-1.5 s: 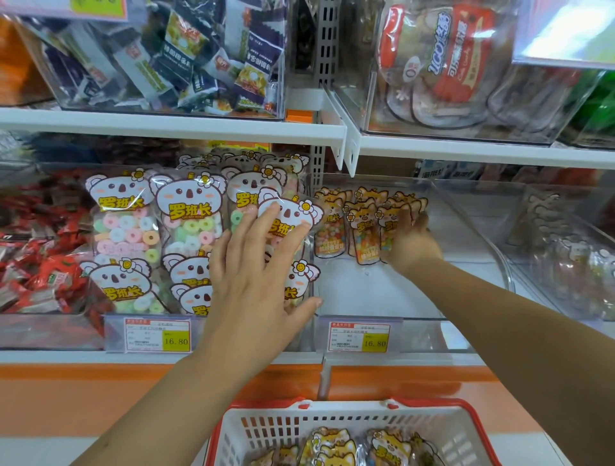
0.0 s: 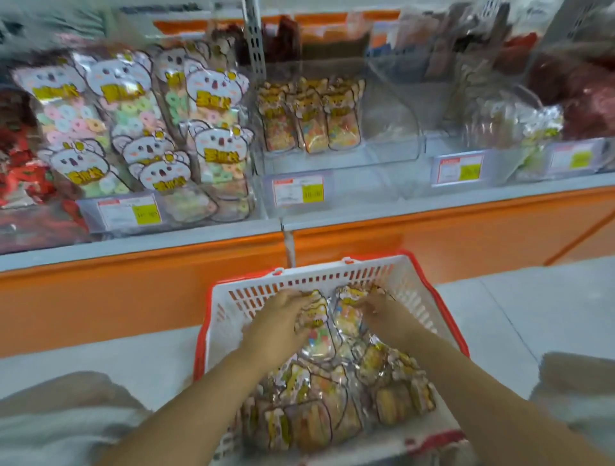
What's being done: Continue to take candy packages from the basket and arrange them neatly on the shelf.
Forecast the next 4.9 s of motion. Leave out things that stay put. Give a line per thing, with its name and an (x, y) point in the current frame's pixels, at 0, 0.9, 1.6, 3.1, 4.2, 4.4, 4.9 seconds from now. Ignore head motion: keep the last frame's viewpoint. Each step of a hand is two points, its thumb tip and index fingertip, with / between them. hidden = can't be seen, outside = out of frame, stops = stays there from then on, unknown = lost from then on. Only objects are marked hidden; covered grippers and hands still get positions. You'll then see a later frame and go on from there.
yellow fox candy packages: (316, 327) (314, 328) (281, 322) (341, 232) (287, 143) (282, 139) (283, 137)
left hand: (310, 324)/(312, 295) (297, 295)/(299, 296) (273, 327)/(273, 321) (339, 216)/(316, 206) (268, 149)/(267, 129) stops
right hand: (363, 312)/(353, 304) (357, 289)/(362, 287) (309, 336)/(325, 329) (346, 232)/(346, 219) (283, 140)/(303, 140) (294, 141)/(299, 144) (283, 139)/(301, 145)

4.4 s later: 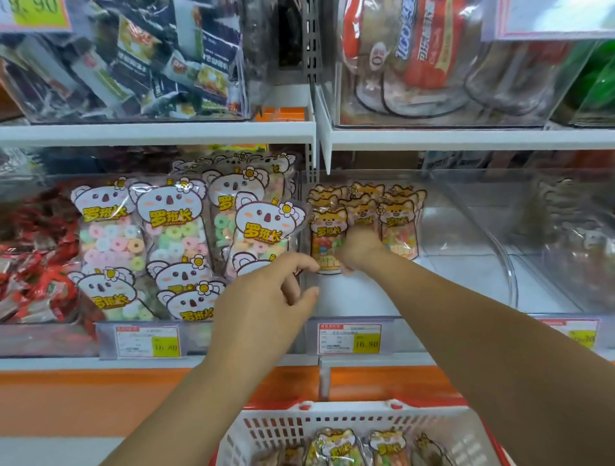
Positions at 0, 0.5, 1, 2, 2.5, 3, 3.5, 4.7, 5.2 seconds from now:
left hand: (316, 287)/(322, 269) (316, 287)/(322, 268) (319, 286)/(322, 267) outside (330, 454)/(329, 437) (300, 465)/outside (307, 458)/(313, 463) outside/(330, 452) outside/(323, 457)
right hand: (342, 249)/(347, 250) (330, 248)/(349, 253) (333, 246)/(361, 256) outside/(412, 459) (383, 446)/(396, 457) (360, 462)/(365, 449) (380, 459)/outside outside/(405, 461) (360, 456)/(385, 428)

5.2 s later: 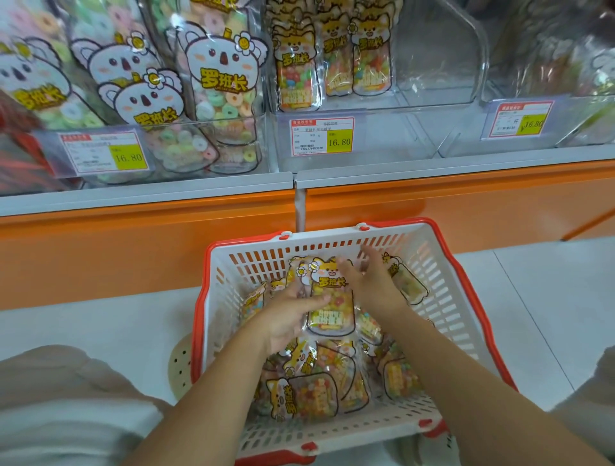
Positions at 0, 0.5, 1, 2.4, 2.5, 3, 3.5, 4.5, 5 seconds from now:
yellow fox candy packages: (329, 297) (319, 282) (332, 250) (297, 82) stops
yellow fox candy packages: hidden hidden hidden hidden hidden hidden hidden (374, 311) (353, 297)
left hand: (339, 287)/(303, 272) (309, 250)/(285, 249) (330, 210)/(315, 190) (269, 102)/(240, 97) (271, 101)/(240, 96) (268, 100)/(241, 98) (269, 103)/(245, 102) (334, 320)/(334, 307) (356, 317)/(342, 274)
right hand: (335, 256)/(355, 242) (327, 264)/(338, 246) (335, 263)/(333, 236) (299, 89)/(322, 59) (298, 97)/(323, 71) (296, 95)/(331, 72) (304, 66)/(328, 58) (369, 320)/(398, 280) (359, 288)/(363, 282)

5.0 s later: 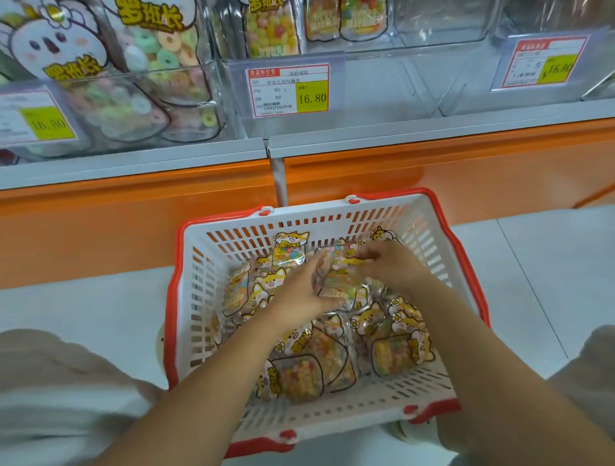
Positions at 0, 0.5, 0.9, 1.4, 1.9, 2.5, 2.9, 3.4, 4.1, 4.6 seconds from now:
yellow fox candy packages: (340, 277) (280, 268) (282, 266) (277, 274) (246, 295) (290, 298) (294, 299) (308, 246) outside (275, 50)
left hand: (343, 298)/(330, 252) (287, 271)/(284, 252) (279, 252)/(278, 245) (283, 269)/(277, 257) (250, 289)/(244, 281) (258, 265)/(255, 264) (297, 277)/(265, 251) (303, 257)/(279, 214) (202, 31)/(184, 72) (216, 40)/(182, 86)
right hand: (347, 268)/(352, 260) (346, 261)/(362, 262) (358, 237)/(358, 237) (328, 262)/(320, 270) (291, 338)/(314, 312) (299, 266)/(309, 280) (301, 259)/(320, 245) (306, 248)/(322, 200) outside (273, 64)/(291, 55)

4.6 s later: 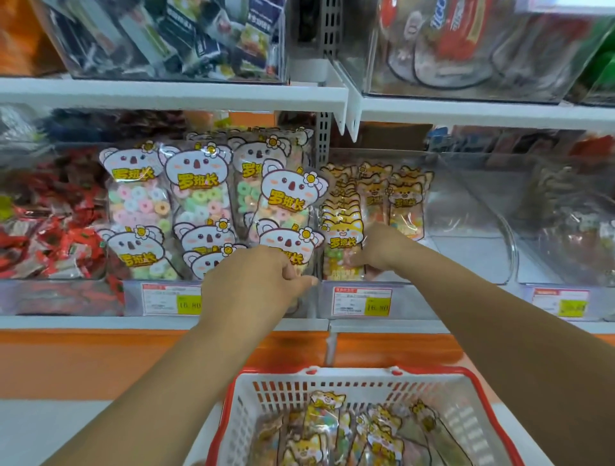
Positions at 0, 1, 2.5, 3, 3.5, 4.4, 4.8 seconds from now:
left hand: (317, 269)/(287, 292) (318, 291)/(294, 304) (322, 366)/(311, 365) outside (310, 450)/(303, 441) outside/(310, 465) outside/(305, 463)
right hand: (342, 264)/(355, 258) (370, 262)/(377, 262) (414, 277)/(405, 267) outside (319, 456)/outside outside outside

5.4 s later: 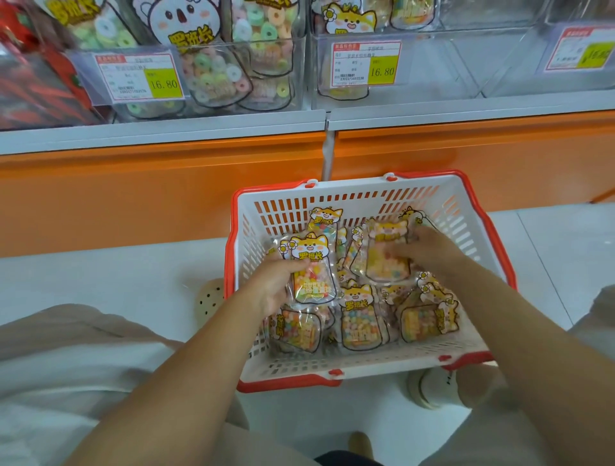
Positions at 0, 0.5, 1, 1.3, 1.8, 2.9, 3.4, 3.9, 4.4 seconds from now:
yellow fox candy packages: (310, 269) (336, 249) (389, 93) outside (360, 36) (348, 49) stops
yellow fox candy package: hidden hidden hidden hidden hidden (370, 254) (370, 254) (368, 251) (345, 236)
left hand: (313, 265)/(309, 255) (329, 215)/(307, 217) (405, 2)/outside outside outside/(300, 10) outside/(300, 6) (347, 163)/(352, 170) (344, 254)/(341, 250) (356, 236)/(346, 238)
right hand: (378, 248)/(392, 249) (338, 241)/(361, 224) (391, 106)/(380, 81) outside (341, 31)/(359, 50) outside (389, 160)/(383, 167) (371, 257)/(383, 255) (358, 240)/(355, 235)

